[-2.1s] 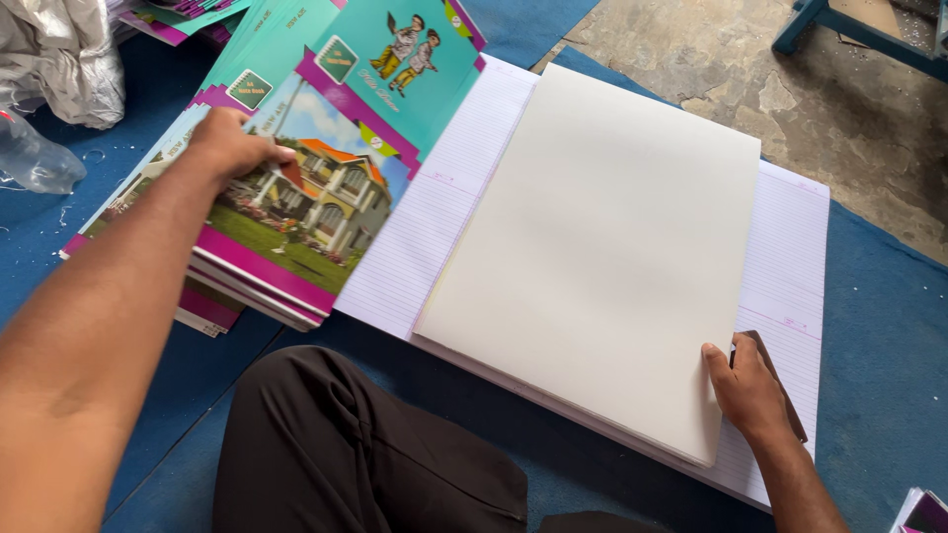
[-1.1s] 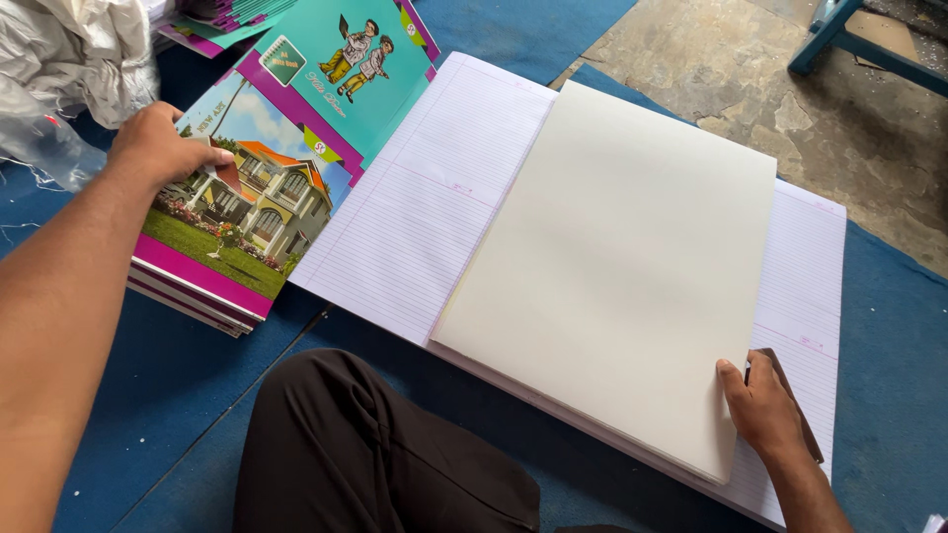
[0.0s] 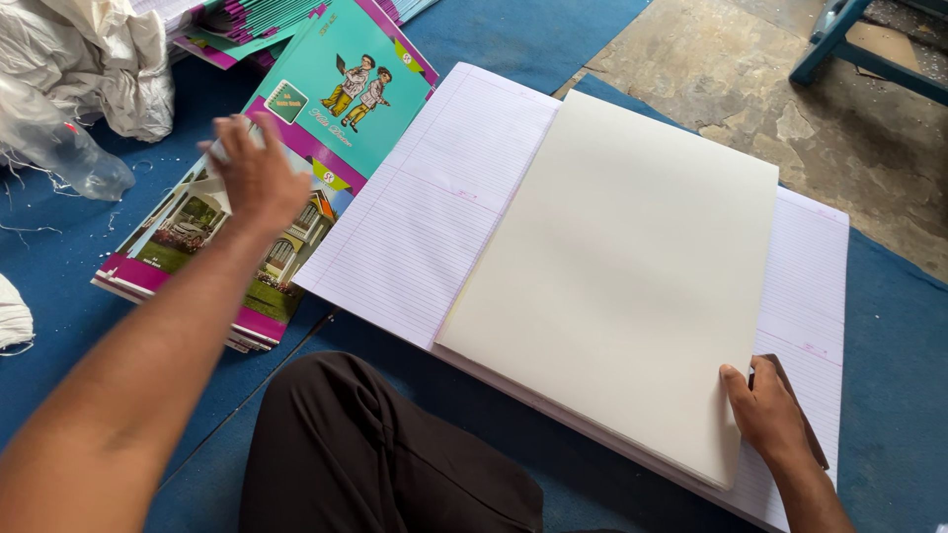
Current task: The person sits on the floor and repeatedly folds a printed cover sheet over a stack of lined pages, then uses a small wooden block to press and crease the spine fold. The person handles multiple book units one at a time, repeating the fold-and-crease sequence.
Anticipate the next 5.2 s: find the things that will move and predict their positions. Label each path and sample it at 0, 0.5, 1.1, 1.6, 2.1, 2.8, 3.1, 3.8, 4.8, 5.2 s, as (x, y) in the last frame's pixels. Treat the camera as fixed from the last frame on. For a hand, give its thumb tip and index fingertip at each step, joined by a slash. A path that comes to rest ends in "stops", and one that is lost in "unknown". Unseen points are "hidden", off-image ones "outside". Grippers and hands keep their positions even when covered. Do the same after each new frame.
printed notebook cover sheet: (619, 275) (619, 275) (630, 266) (641, 264) (686, 290) (689, 277) (697, 277) (694, 285) (694, 289) (671, 278)
left hand: (304, 177)/(258, 117) (495, 264)/(470, 246) (509, 277)/(478, 246) (513, 229)/(505, 228) (548, 268)/(538, 258) (541, 268)/(536, 264) (538, 266)/(537, 258) (536, 268)/(538, 256) (530, 271)/(535, 272) (538, 269)/(542, 261)
right hand: (726, 367)/(747, 367) (720, 361)/(735, 363) (736, 352)/(767, 345) (761, 350)/(766, 332) (849, 345)/(834, 314) (794, 277)/(763, 262) (849, 282)/(812, 253) (921, 309)/(884, 273) (796, 320)/(832, 271) (677, 268)/(694, 224)

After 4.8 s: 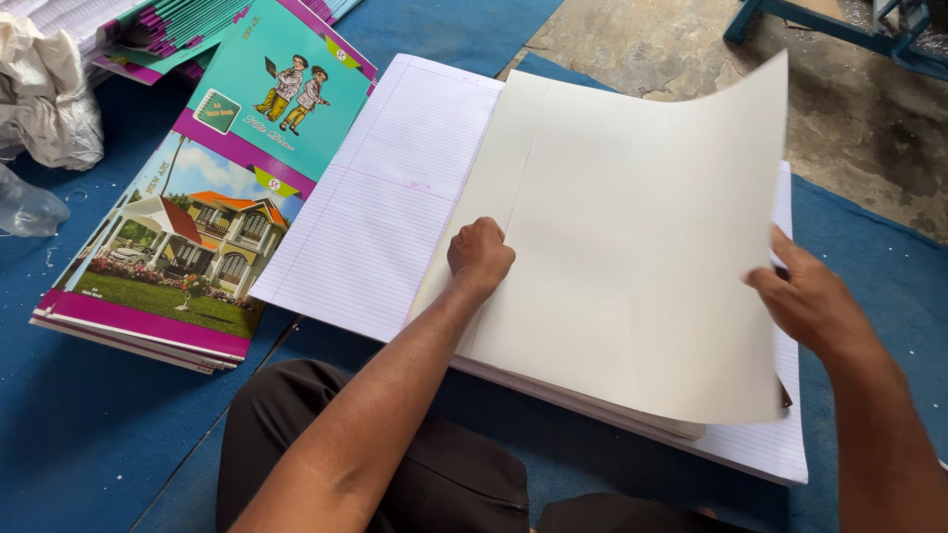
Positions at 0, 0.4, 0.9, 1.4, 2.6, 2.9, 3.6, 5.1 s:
printed notebook cover sheet: (649, 255) (624, 246) (596, 214) (590, 219) (586, 223) (587, 227) (587, 227) (582, 220)
left hand: (490, 256)/(493, 256) (498, 253)/(501, 245) (515, 236)/(503, 252) (526, 260)/(506, 244) (506, 247)/(507, 245) (522, 248)/(523, 246) (583, 322)/(573, 224) (577, 322)/(602, 229)
right hand: (743, 272)/(773, 221) (624, 235)/(638, 190) (555, 269)/(569, 225) (540, 273)/(555, 233) (582, 249)/(622, 209) (580, 252)/(620, 211) (579, 252)/(617, 214) (603, 264)/(629, 213)

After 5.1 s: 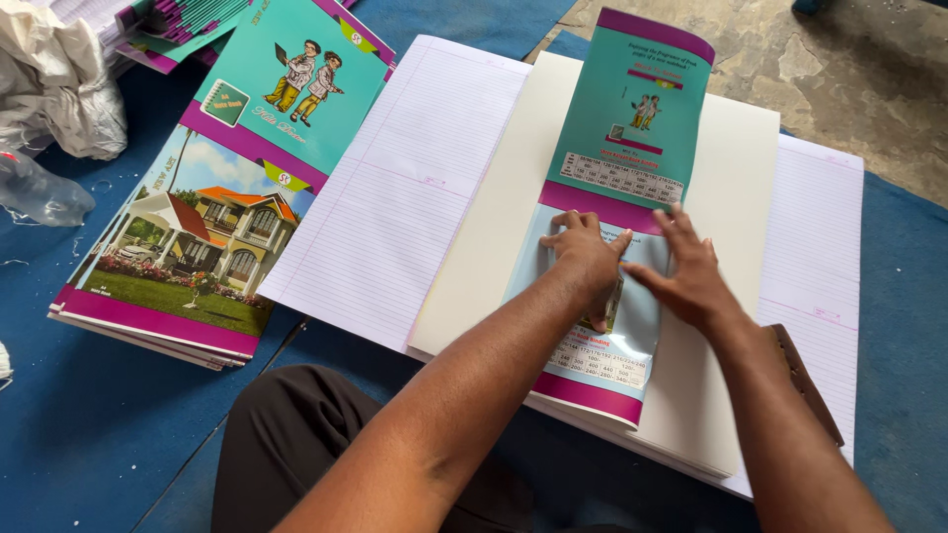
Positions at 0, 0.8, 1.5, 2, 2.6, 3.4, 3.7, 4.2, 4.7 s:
small dark wooden block: (807, 385) (806, 353) (666, 254) (682, 192) (693, 133) (704, 94) (695, 122) (679, 182) (678, 262)
left hand: (598, 335)/(629, 232) (616, 322)/(622, 240) (607, 321)/(618, 238) (610, 323)/(620, 236) (607, 323)/(619, 233) (598, 325)/(614, 234) (601, 321)/(615, 232) (610, 316)/(608, 215) (614, 318)/(584, 211)
right hand: (629, 271)/(661, 214) (793, 357)/(804, 346) (670, 273)/(662, 235) (688, 208)/(682, 176) (699, 151)/(701, 119) (703, 118)/(713, 89) (696, 144)/(700, 113) (685, 202)/(680, 172) (682, 276)/(670, 242)

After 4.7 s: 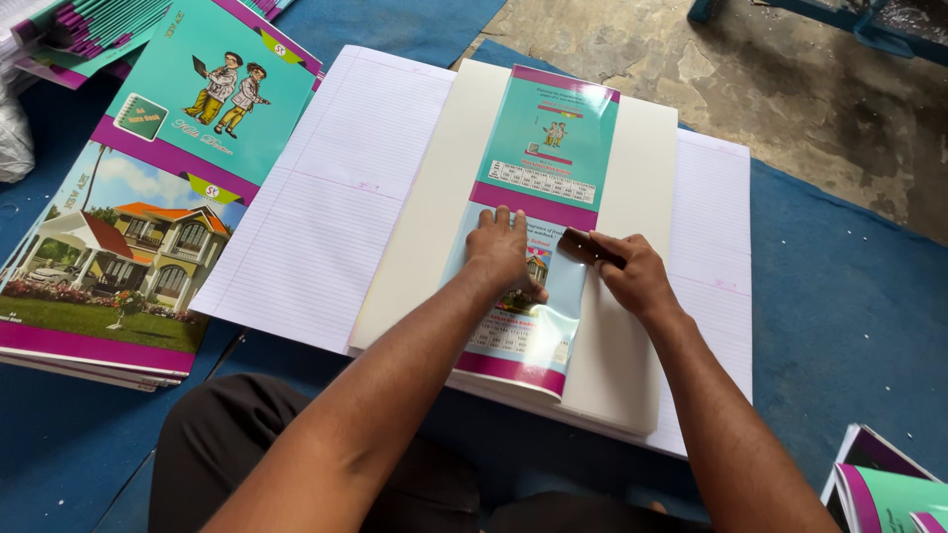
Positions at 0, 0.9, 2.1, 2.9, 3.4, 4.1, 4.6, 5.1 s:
printed notebook cover sheet: (530, 222) (530, 219) (530, 211) (524, 219) (506, 219) (493, 129) (370, 160) (329, 183)
small dark wooden block: (595, 252) (585, 335) (591, 380) (726, 381) (724, 388) (720, 399) stops
left hand: (544, 307)/(514, 211) (549, 302)/(506, 209) (558, 286)/(508, 203) (564, 288)/(544, 221) (553, 299)/(529, 240) (462, 185)/(455, 185) (290, 153)/(294, 136) (243, 207)/(246, 187)
right hand: (603, 266)/(592, 236) (598, 339)/(589, 304) (604, 384)/(576, 356) (719, 361)/(730, 342) (678, 333)/(692, 314) (641, 325)/(649, 327) (643, 326)/(652, 331) (643, 326)/(654, 323)

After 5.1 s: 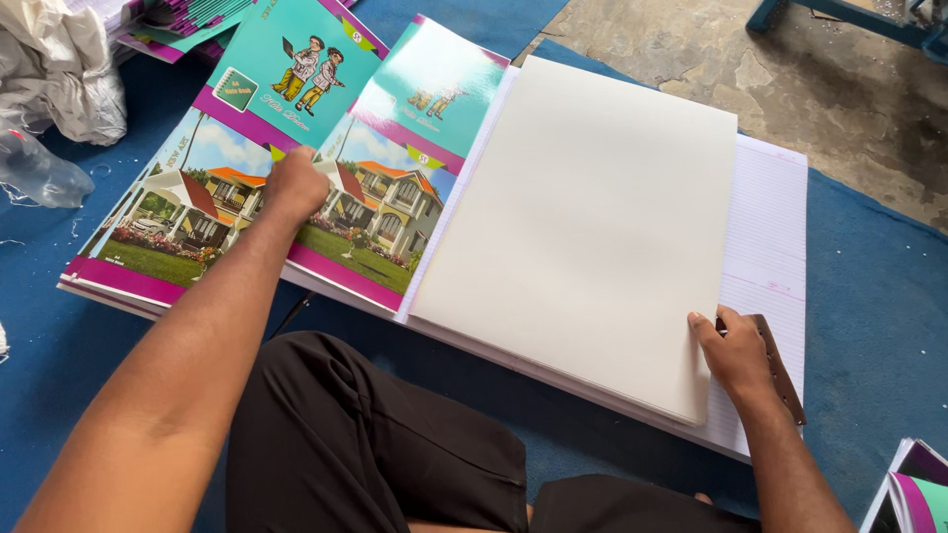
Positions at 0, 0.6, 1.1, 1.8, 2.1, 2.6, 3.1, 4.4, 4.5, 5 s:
printed notebook cover sheet: (587, 234) (587, 234) (593, 227) (607, 230) (633, 243) (650, 237) (661, 229) (608, 191) (606, 192) (600, 199)
left hand: (316, 178)/(318, 160) (388, 196)/(381, 179) (473, 247)/(450, 218) (479, 220)/(464, 204) (498, 239)/(486, 223) (517, 245)/(509, 230) (505, 247)/(509, 240) (533, 225)/(512, 217) (529, 225)/(514, 219) (522, 224)/(513, 216)
right hand: (694, 317)/(704, 316) (687, 310)/(708, 319) (692, 310)/(716, 317) (736, 304)/(742, 285) (780, 295)/(784, 278) (772, 270)/(772, 247) (659, 267)/(667, 228) (596, 217)/(633, 175) (593, 217)/(632, 178) (584, 221)/(624, 181)

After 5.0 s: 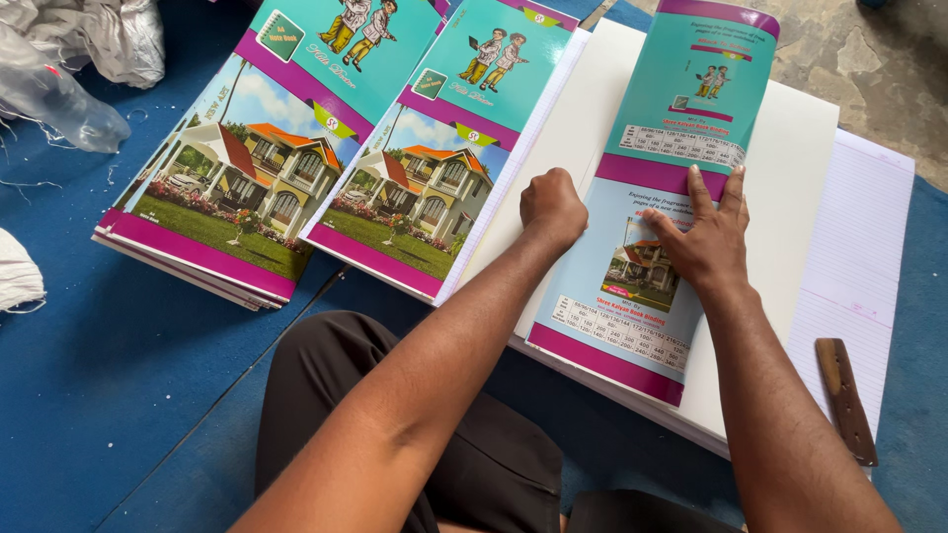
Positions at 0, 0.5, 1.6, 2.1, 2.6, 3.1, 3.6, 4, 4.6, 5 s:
small dark wooden block: (846, 400) (846, 400) (846, 400) (846, 400) (846, 400) (846, 400) (846, 400) (847, 395) (849, 388) (806, 264)
left hand: (576, 214)/(566, 204) (563, 206)/(564, 201) (577, 204)/(580, 205) (589, 219)/(586, 212) (629, 255)/(645, 186) (632, 263)/(631, 192) stops
right hand: (645, 216)/(694, 174) (639, 211)/(688, 171) (634, 216)/(680, 174) (634, 220)/(678, 176) (637, 219)/(674, 174) (653, 218)/(688, 175) (654, 223)/(682, 186) (756, 251)/(764, 225) (818, 382)/(846, 366) (792, 274)/(786, 242)

